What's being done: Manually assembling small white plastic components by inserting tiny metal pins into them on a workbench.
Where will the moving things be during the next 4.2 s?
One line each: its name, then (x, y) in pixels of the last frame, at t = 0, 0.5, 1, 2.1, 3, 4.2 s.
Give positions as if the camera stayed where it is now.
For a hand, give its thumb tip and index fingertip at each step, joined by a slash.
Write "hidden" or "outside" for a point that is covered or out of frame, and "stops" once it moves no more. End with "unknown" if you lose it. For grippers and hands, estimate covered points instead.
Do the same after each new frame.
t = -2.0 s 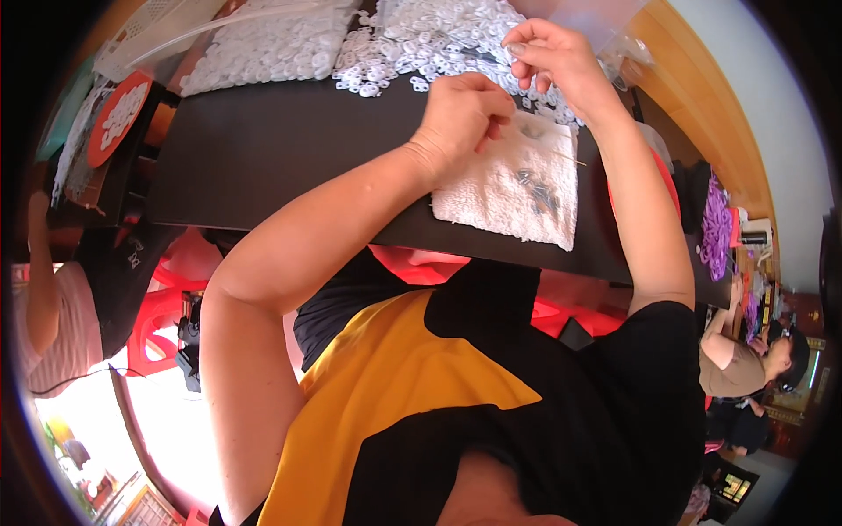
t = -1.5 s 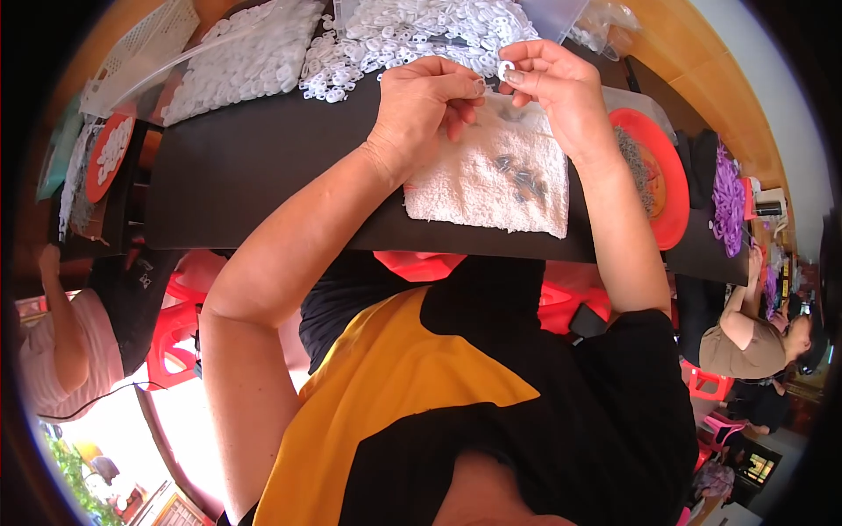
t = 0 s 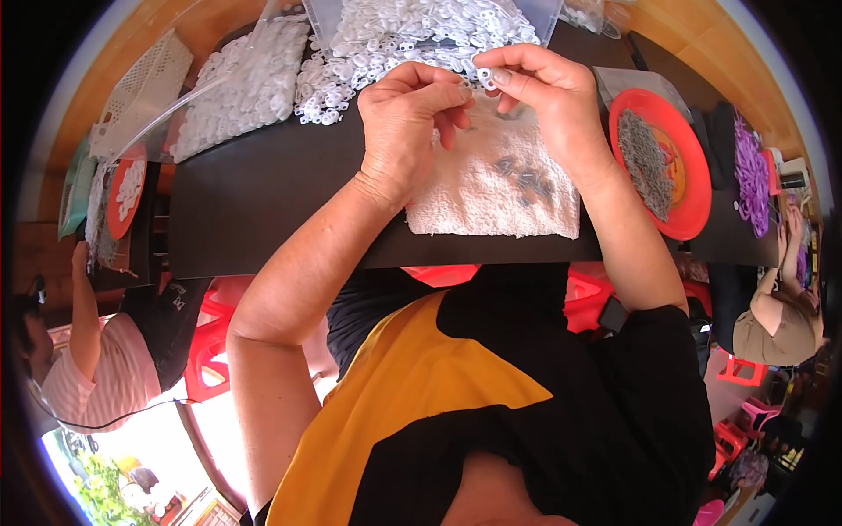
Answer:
small white plastic cap piece: (485, 78) (483, 78) (479, 80) (483, 91) (491, 109) (486, 109)
small white plastic base piece: (470, 89) (468, 87) (471, 86) (484, 100) (491, 118) (487, 117)
left hand: (461, 87)/(455, 83) (462, 87)/(455, 83) (468, 87)/(460, 84) (494, 111)/(479, 81) (496, 125)/(491, 93) (482, 119)/(484, 96)
right hand: (501, 74)/(482, 63) (498, 76)/(480, 64) (496, 72)/(480, 78) (498, 82)/(497, 107) (499, 102)/(504, 119) (498, 102)/(495, 116)

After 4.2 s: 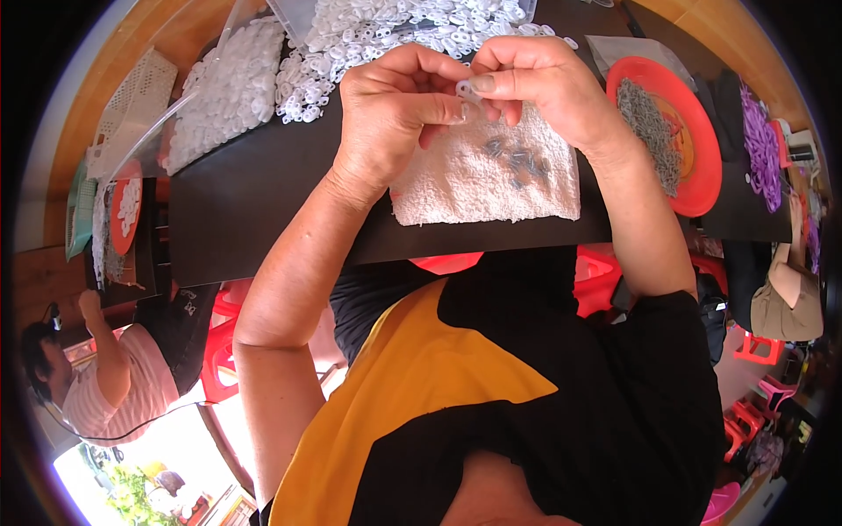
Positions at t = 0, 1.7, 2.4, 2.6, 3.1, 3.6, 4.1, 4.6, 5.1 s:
small white plastic cap piece: (466, 89) (468, 92) (240, 35) (181, 39) hidden hidden hidden hidden hidden
small white plastic base piece: (467, 97) (469, 96) (240, 39) (181, 42) hidden hidden hidden hidden hidden
tiny metal spring pin: hidden hidden hidden hidden (454, 94) (464, 79) (459, 88) (460, 81) (453, 94)
left hand: (462, 100)/(463, 76) (491, 120)/(474, 81) (335, 22)/(321, 12) (158, 31)/(144, 23) (443, 98)/(448, 104) (453, 83)/(458, 93) (454, 94)/(450, 92) (452, 94)/(448, 87) (444, 89)/(446, 98)
right hand: (476, 81)/(476, 96) (479, 82)/(484, 108) (496, 71)/(486, 66) (471, 96)/(463, 96) (467, 91)/(468, 84) (478, 74)/(476, 70) (477, 85)/(476, 92) (477, 81)/(477, 87) (472, 91)/(472, 87)

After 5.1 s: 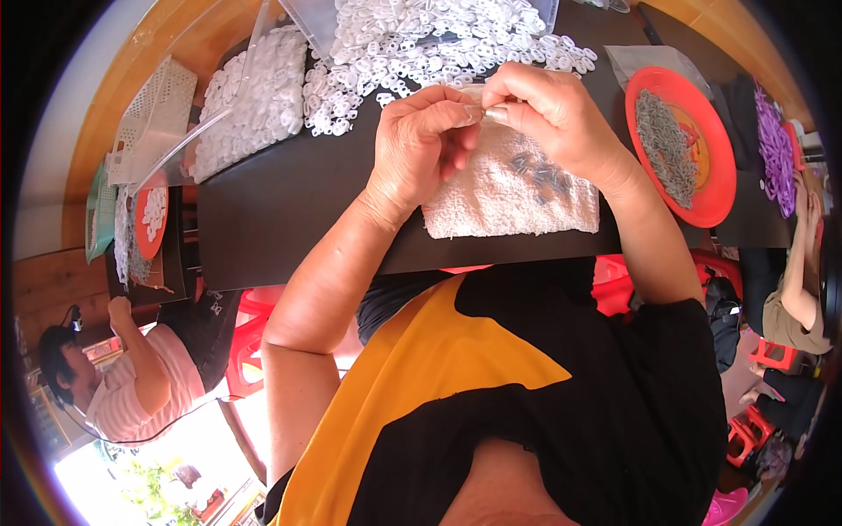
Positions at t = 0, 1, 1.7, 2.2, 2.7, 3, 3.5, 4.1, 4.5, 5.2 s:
tiny metal spring pin: (483, 113) hidden (498, 110) (486, 84) (459, 73) (461, 77) (466, 83) (458, 87) (461, 82) hidden
small white plastic base piece: hidden hidden (399, 107) (448, 82) (445, 74) (454, 81) (459, 86) (456, 89) (459, 85) (455, 94)
left hand: (474, 108)/(476, 116) (451, 108)/(455, 100) (393, 106)/(383, 98) (434, 81)/(442, 70) (439, 73)/(452, 73) (443, 77)/(456, 79) (451, 85)/(460, 81) (449, 89)/(452, 88) (453, 88)/(454, 88) (450, 94)/(454, 96)
right hand: (501, 111)/(501, 106) (536, 124)/(529, 122) (518, 110)/(504, 103) (504, 84)/(484, 80) (482, 70)/(459, 64) (479, 73)/(461, 65) (480, 80)/(467, 73) (473, 85)/(461, 69) (478, 82)/(476, 77) (467, 94)/(463, 97)

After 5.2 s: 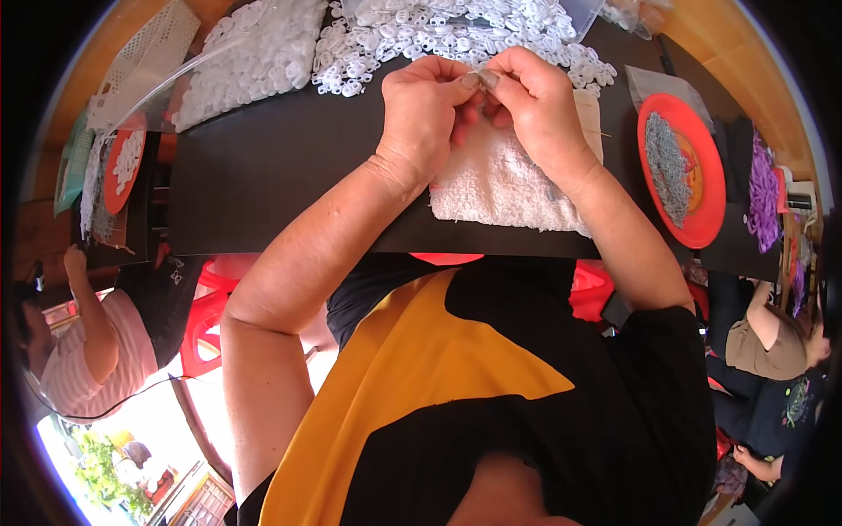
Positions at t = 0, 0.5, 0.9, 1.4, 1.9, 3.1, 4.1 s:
left hand: (473, 76)/(476, 80) (481, 80)/(480, 83) (482, 83)/(478, 86) (478, 77)/(476, 81) (492, 91)/(490, 95) (467, 73)/(474, 77) (475, 68)/(472, 69)
right hand: (490, 81)/(485, 83) (504, 63)/(502, 71) (419, 29)/(418, 24) (429, 19)/(427, 16) (463, 31)/(451, 23) (522, 87)/(503, 67) (515, 53)/(504, 57)

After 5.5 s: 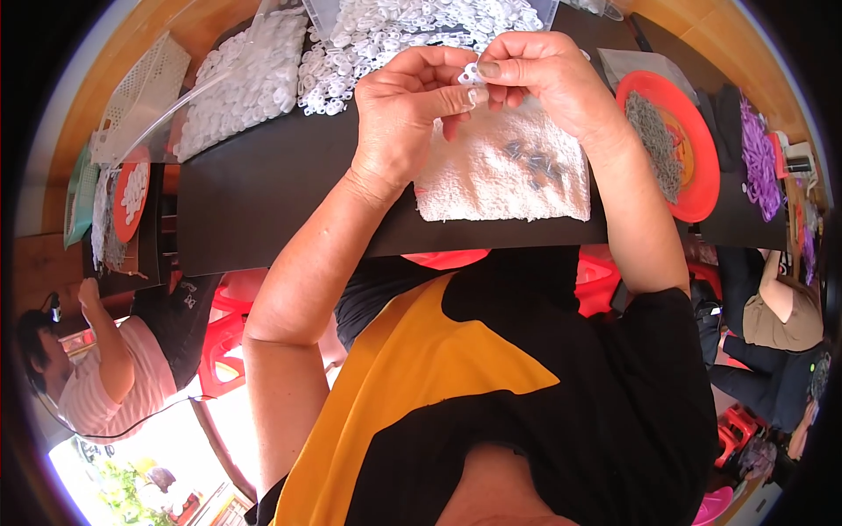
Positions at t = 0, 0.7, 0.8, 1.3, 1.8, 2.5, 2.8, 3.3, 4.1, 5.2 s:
small white plastic cap piece: (471, 74) (467, 75) (466, 75) (474, 80) (473, 88) (474, 81) (472, 85) (489, 91) (482, 113) (482, 113)
left hand: (475, 87)/(468, 64) (474, 93)/(468, 64) (473, 92)/(467, 63) (484, 99)/(475, 67) (485, 108)/(474, 75) (471, 96)/(467, 70) (473, 98)/(469, 73) (450, 83)/(455, 69) (463, 80)/(464, 85) (454, 82)/(460, 91)
right hand: (485, 66)/(484, 78) (482, 62)/(476, 81) (482, 62)/(476, 80) (488, 70)/(481, 86) (485, 78)/(486, 99) (486, 78)/(490, 93) (487, 81)/(495, 96) (499, 91)/(504, 98) (487, 73)/(487, 77) (479, 77)/(474, 75)

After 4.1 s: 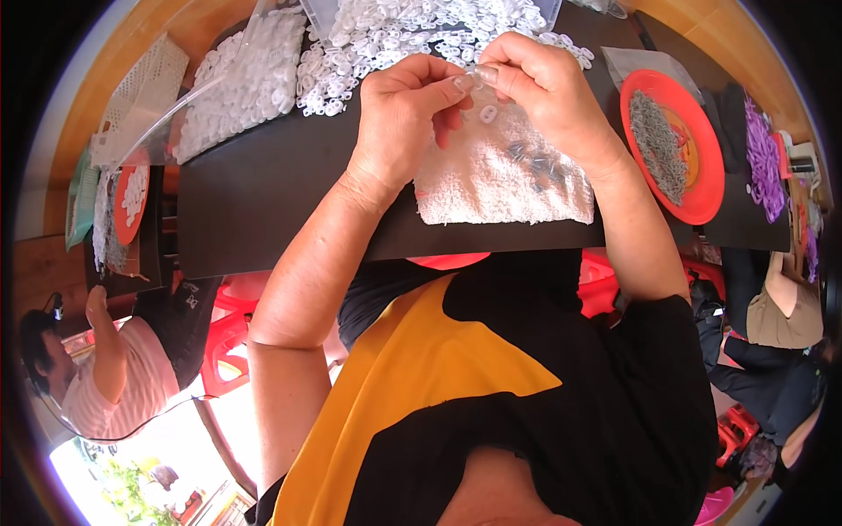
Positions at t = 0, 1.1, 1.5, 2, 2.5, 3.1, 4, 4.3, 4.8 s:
small white plastic cap piece: (488, 114) (488, 114) (488, 114) (488, 114) (488, 114) hidden hidden (485, 66) (476, 69)
left hand: (465, 80)/(466, 85) (456, 82)/(462, 90) (464, 84)/(466, 91) (457, 87)/(461, 93) (455, 88)/(459, 90) (431, 70)/(440, 74) (437, 69)/(444, 73) (453, 78)/(451, 79) (456, 80)/(454, 81)
right hand: (490, 72)/(490, 76) (482, 76)/(477, 74) (493, 80)/(480, 74) (487, 92)/(474, 84) (481, 88)/(468, 84) (497, 102)/(494, 100) (491, 106)/(482, 99) (497, 64)/(483, 58) (490, 66)/(475, 59)

